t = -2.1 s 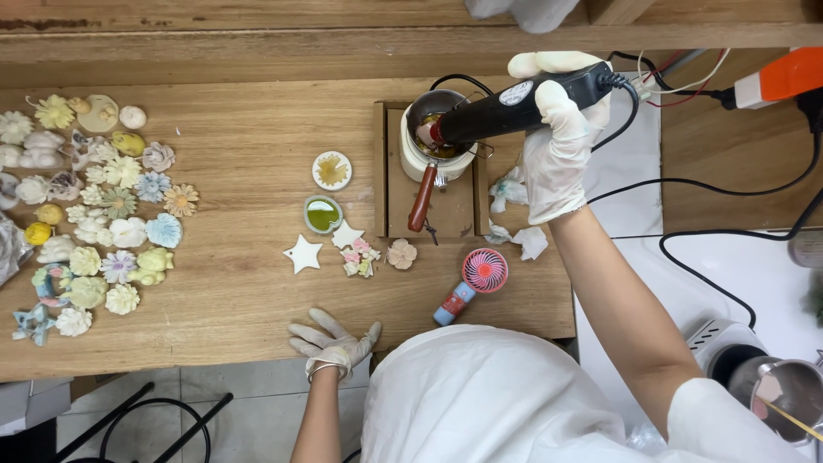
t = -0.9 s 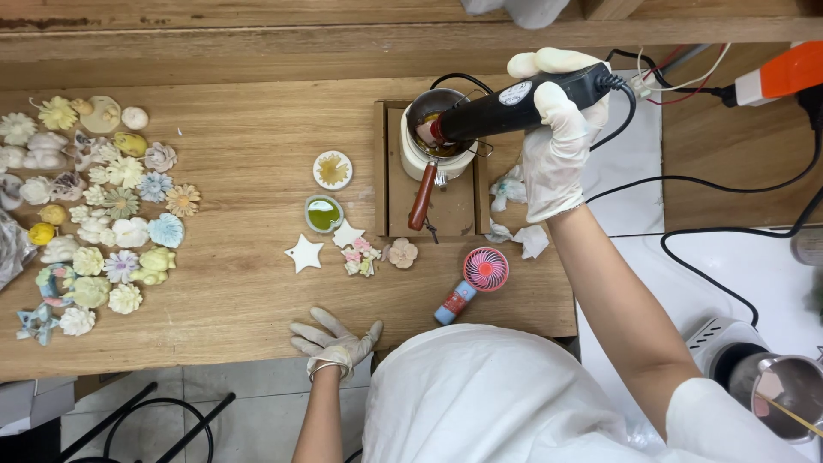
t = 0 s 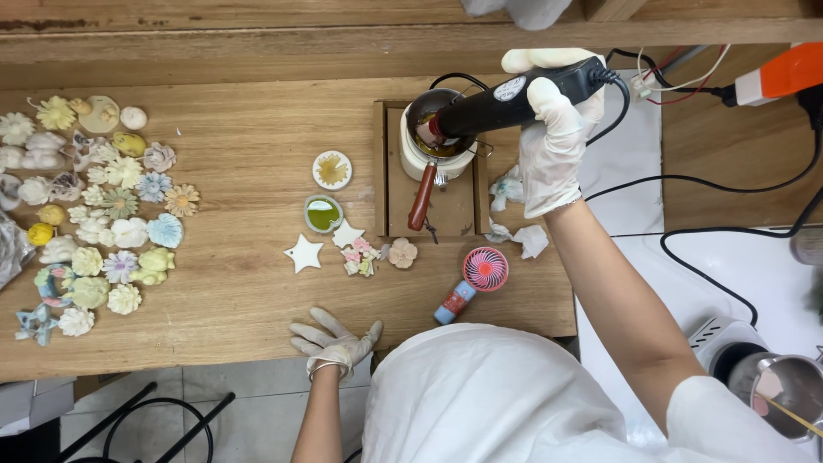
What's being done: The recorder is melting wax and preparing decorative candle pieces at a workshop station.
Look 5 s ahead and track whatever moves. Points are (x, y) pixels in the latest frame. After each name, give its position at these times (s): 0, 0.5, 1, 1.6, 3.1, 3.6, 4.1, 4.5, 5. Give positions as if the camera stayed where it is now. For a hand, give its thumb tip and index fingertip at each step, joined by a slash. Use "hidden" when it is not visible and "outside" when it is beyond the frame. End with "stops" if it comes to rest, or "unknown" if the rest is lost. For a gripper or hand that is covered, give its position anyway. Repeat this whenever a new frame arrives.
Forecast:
black heat gun with red nozzle: (513, 102) (513, 104) (508, 122) (476, 200) (540, 140) (549, 110) (527, 99) stops
left hand: (385, 324)/(311, 310) (385, 324)/(312, 310) (386, 323)/(314, 308) (424, 272)/(408, 228) (481, 190)/(455, 125) (325, 287)/(306, 268) (359, 307)/(281, 300) stops
right hand: (538, 86)/(550, 61) (538, 88)/(549, 63) (520, 117)/(545, 78) (458, 241)/(453, 201) (507, 166)/(539, 109) (539, 119)/(571, 78) (525, 97)/(550, 55) (523, 96)/(548, 53) (521, 97)/(544, 52)

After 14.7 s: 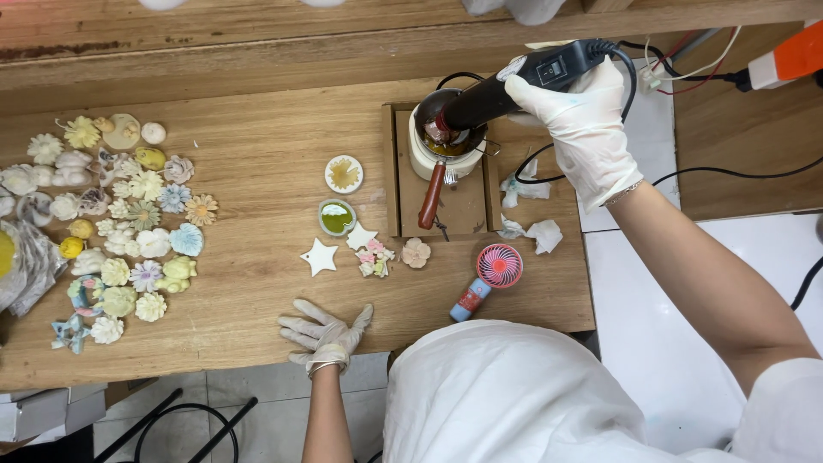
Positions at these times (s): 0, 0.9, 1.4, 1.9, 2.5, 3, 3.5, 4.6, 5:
black heat gun with red nozzle: (517, 89) (518, 89) (521, 91) (534, 97) (532, 94) (558, 102) (613, 118) (675, 228) (667, 213)
right hand: (513, 85)/(538, 53) (513, 84)/(537, 57) (517, 87)/(538, 53) (527, 95)/(549, 50) (531, 85)/(550, 48) (583, 81)/(598, 52) (676, 120)/(668, 81) (737, 271)/(700, 252) (715, 262)/(689, 238)

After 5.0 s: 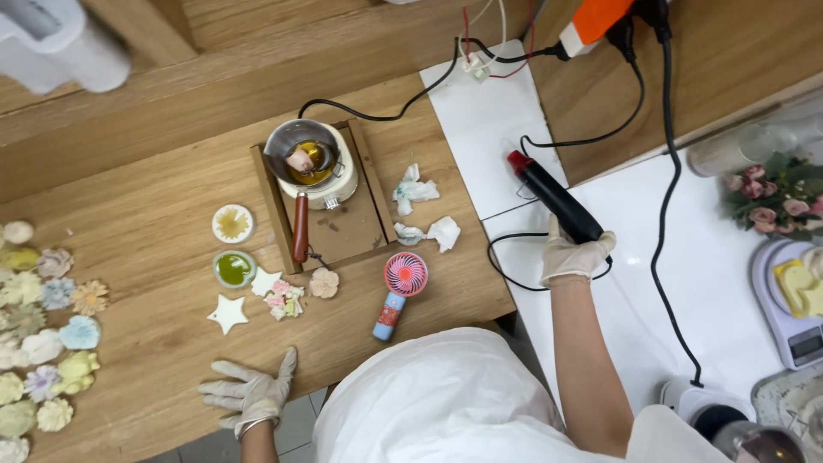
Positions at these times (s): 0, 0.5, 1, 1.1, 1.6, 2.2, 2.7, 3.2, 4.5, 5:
black heat gun with red nozzle: (557, 198) (551, 206) (508, 238) stops
metal spoon with wire handle: (324, 166) (324, 166) (324, 166) (324, 166) (313, 175) (306, 189) (303, 154) (312, 172) (307, 196) (302, 164)
left hand: (294, 352)/(212, 367) (294, 352)/(212, 368) (265, 361)/(240, 373) (256, 361)/(266, 334) (321, 232)/(351, 243) (325, 230)/(350, 248) stops
right hand: (613, 232)/(588, 214) (588, 241)/(571, 231) (406, 219)/(427, 175) (359, 217)/(385, 156) (327, 153)/(331, 143) (343, 183)/(330, 173) (342, 149)/(330, 138) (357, 137)/(344, 146) (357, 187)/(336, 184) (336, 136)/(330, 137)

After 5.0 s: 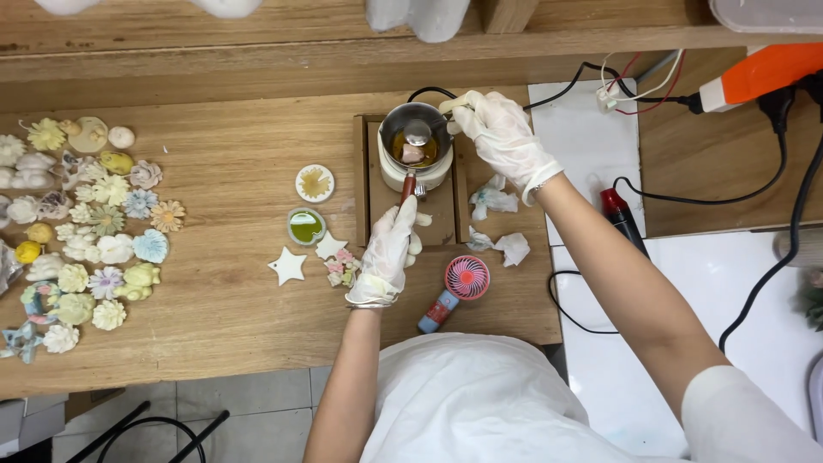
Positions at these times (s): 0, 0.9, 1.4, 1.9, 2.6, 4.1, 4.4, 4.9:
metal spoon with wire handle: (432, 125) (421, 141) (421, 146) (428, 142) stops
white wax star: (329, 246) (329, 246) (329, 246) (331, 239) (388, 282) (458, 252) (461, 252) (453, 252)
left hand: (409, 198)/(425, 222) (407, 204)/(420, 214) (326, 241)/(320, 243) (336, 240)/(329, 230) (398, 298)/(406, 286) (472, 263)/(469, 254) (468, 258)/(476, 254) (448, 254)/(461, 253)
right hand: (456, 108)/(446, 108) (445, 131)/(436, 128) (453, 139)/(450, 132) (456, 165)/(456, 135) (403, 294)/(394, 242) (447, 254)/(438, 238) (456, 257)/(449, 255) (450, 253)/(448, 252)

